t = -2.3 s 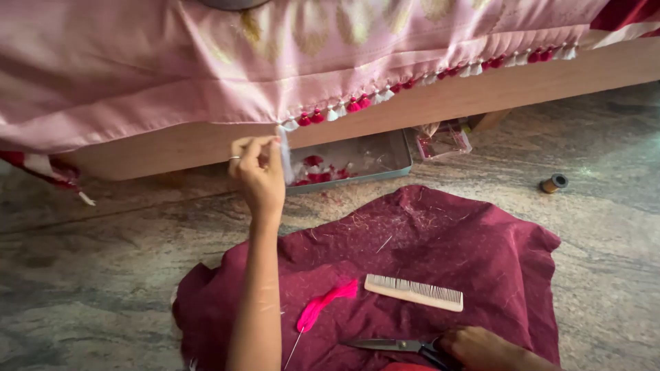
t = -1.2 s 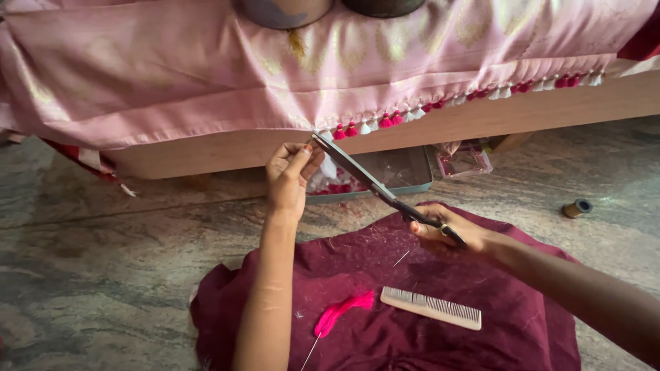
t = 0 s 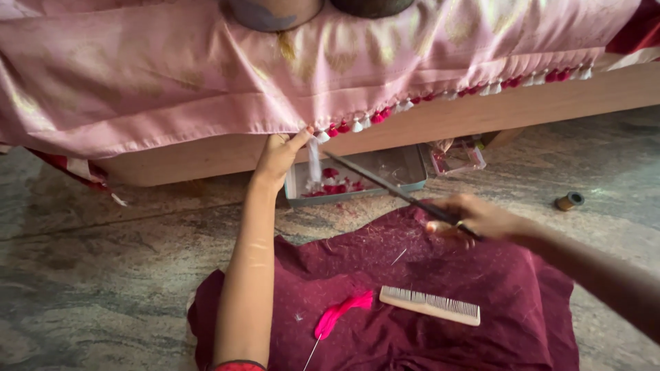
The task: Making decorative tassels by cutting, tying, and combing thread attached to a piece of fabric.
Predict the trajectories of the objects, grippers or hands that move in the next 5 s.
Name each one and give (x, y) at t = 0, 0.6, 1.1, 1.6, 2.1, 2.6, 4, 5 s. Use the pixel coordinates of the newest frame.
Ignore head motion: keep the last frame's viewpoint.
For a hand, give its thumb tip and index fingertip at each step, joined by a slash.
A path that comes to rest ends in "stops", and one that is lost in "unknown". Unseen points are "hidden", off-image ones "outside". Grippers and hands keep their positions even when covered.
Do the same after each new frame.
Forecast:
large black-handled scissors: (410, 200) (400, 160) (372, 147) (361, 148) (358, 153) (354, 164) (381, 312) (381, 312)
white thread bundle with needle: (313, 162) (308, 175) (306, 178) (304, 180) (305, 181) (303, 183) (309, 185) (329, 246)
pink satin fabric with tassels: (304, 77) (289, 76) stops
left hand: (309, 130)/(315, 129) (311, 144)/(323, 147) (310, 148)/(320, 146) (309, 149)/(318, 148) (310, 150)/(320, 150) (309, 150)/(318, 153) (302, 161)/(312, 160) (296, 168)/(287, 165)
right hand: (432, 226)/(431, 230) (442, 195)/(458, 171) (419, 180)/(436, 158) (410, 177)/(433, 154) (410, 180)/(433, 157) (409, 188)/(429, 166) (334, 231)/(336, 200) (326, 272)/(319, 279)

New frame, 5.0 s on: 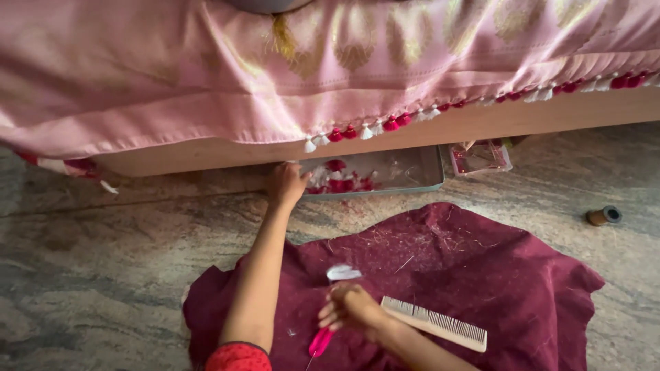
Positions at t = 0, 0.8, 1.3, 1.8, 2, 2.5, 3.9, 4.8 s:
white thread bundle with needle: (342, 273) (268, 332) stops
left hand: (311, 173)/(301, 169) (298, 130)/(314, 130) (324, 139)/(325, 138) (319, 143)/(324, 130) (290, 134)/(318, 124) (303, 122)/(321, 124) (344, 136)/(345, 134) (310, 137)/(354, 135)
right hand: (335, 291)/(327, 298) (309, 257)/(304, 258) (348, 157)/(344, 151) (342, 152)/(348, 141) (360, 161)/(364, 145) (437, 110)/(430, 109) (388, 134)/(391, 132) (422, 126)/(418, 126)

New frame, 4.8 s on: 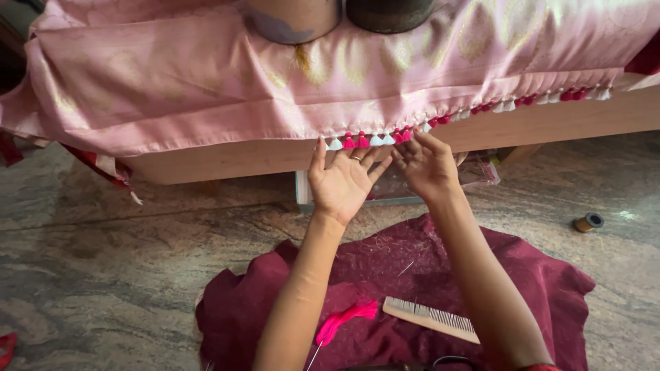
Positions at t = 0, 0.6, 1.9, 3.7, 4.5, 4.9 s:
large black-handled scissors: (438, 365) (438, 365) (404, 370) hidden (431, 355) hidden
pink satin fabric with tassels: (313, 85) (308, 87) (299, 88) (299, 88) (295, 87) (293, 92)
left hand: (318, 140)/(357, 138) (348, 141)/(355, 139) (322, 142)/(358, 132) (393, 158)/(397, 157) (262, 145)/(264, 138) (257, 148)/(258, 151)
right hand: (418, 131)/(415, 132) (382, 146)/(386, 142) outside/(430, 368) outside (536, 155)/(542, 141) (613, 89)/(610, 85)

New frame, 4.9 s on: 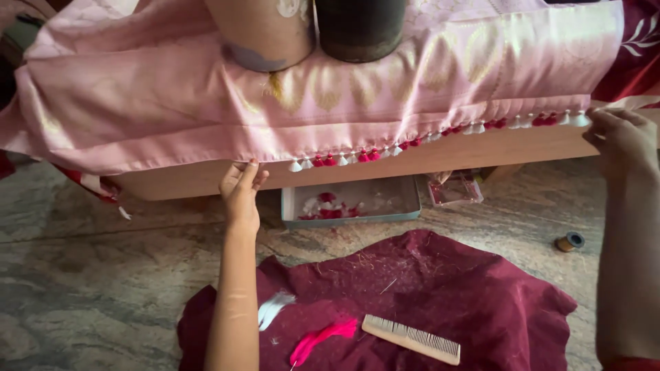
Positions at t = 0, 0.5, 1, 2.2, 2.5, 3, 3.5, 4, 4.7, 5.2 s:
left hand: (252, 161)/(253, 164) (284, 163)/(278, 153) (281, 152)/(282, 148) (279, 155)/(275, 155) (277, 155)/(272, 155) (275, 153)/(270, 153) (283, 176)/(284, 179) (355, 155)/(361, 153) (381, 163)/(383, 161) (354, 163)/(386, 153)
right hand: (597, 111)/(595, 107) (599, 108)/(602, 104) (614, 101)/(606, 101) (608, 50)/(607, 54) (606, 53)/(605, 57) (607, 62)/(605, 65) outside/(648, 96) (452, 165)/(444, 166) (394, 162)/(396, 158) (427, 157)/(423, 157)

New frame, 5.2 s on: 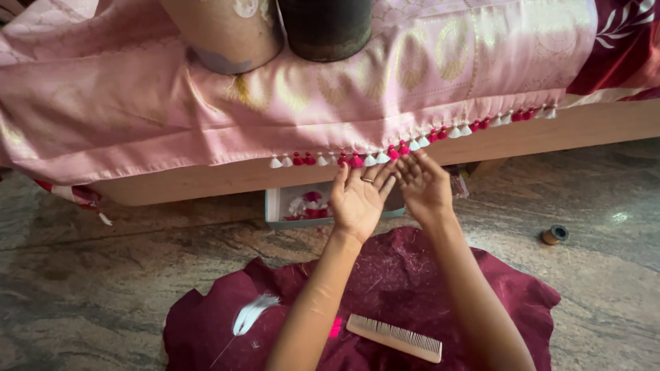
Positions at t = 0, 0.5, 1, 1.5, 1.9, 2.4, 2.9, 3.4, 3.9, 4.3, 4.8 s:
beige comb: (394, 338) (394, 338) (394, 338) (394, 338) (394, 338) (394, 338) (430, 341) (533, 315) (531, 277) (486, 310) (500, 309)
bright pink thread bundle with needle: (335, 327) (335, 327) (335, 327) (335, 327) (315, 345) (290, 331) (395, 264) (496, 274) (492, 314) (485, 319) (477, 317)
left hand: (343, 164)/(375, 152) (334, 159)/(359, 158) (364, 173)/(366, 168) (277, 236)/(281, 229) (255, 285)/(260, 277) (312, 312)/(318, 298) (390, 261)/(393, 253) (477, 302)/(485, 301) (443, 337)/(450, 337) (435, 342)/(442, 343) (430, 339)/(437, 337)
right hand: (416, 155)/(413, 155) (421, 150)/(424, 146) (424, 154)/(428, 150) (357, 254)/(353, 250) outside (320, 295)/(315, 290) (427, 351)/(423, 331) (524, 340)/(524, 338) (530, 305)/(529, 304) (505, 335)/(504, 327) (515, 341)/(517, 330)

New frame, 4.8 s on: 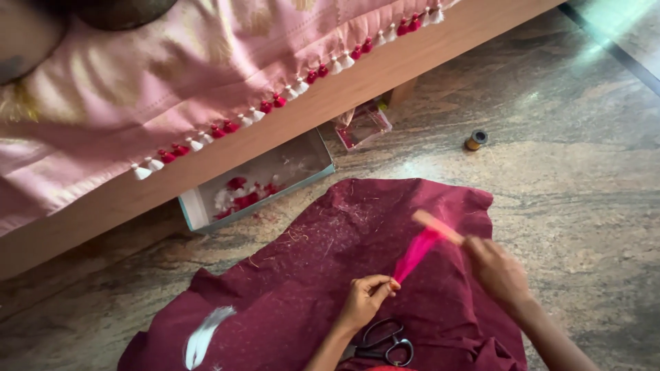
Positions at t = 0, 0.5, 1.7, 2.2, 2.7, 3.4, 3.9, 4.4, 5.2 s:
beige comb: (443, 231) (474, 222) (391, 227) (394, 260) stops
bright pink thread bundle with needle: (416, 253) (413, 255) (268, 261) (178, 268) (177, 239) (173, 239) (159, 230) (150, 247) (162, 244)
pink satin fabric with tassels: (124, 101) (124, 101) (124, 101) (124, 101) (90, 120) (75, 128) (63, 132) (68, 132) (63, 131)
left hand: (391, 285)/(397, 280) (388, 283)/(395, 286) (281, 251)/(289, 245) (202, 223)/(204, 212) (168, 166)/(173, 162) (169, 186)/(176, 182) (161, 190)/(172, 186) (162, 189)/(173, 188) (159, 184)/(182, 187)
right hand: (464, 253)/(464, 242) (478, 254)/(476, 255) (393, 220)/(401, 208) (219, 214)/(217, 209) (204, 194)/(201, 190) (192, 194)/(188, 190) (189, 191)/(181, 187) (176, 194)/(172, 195) (187, 196)/(181, 190)

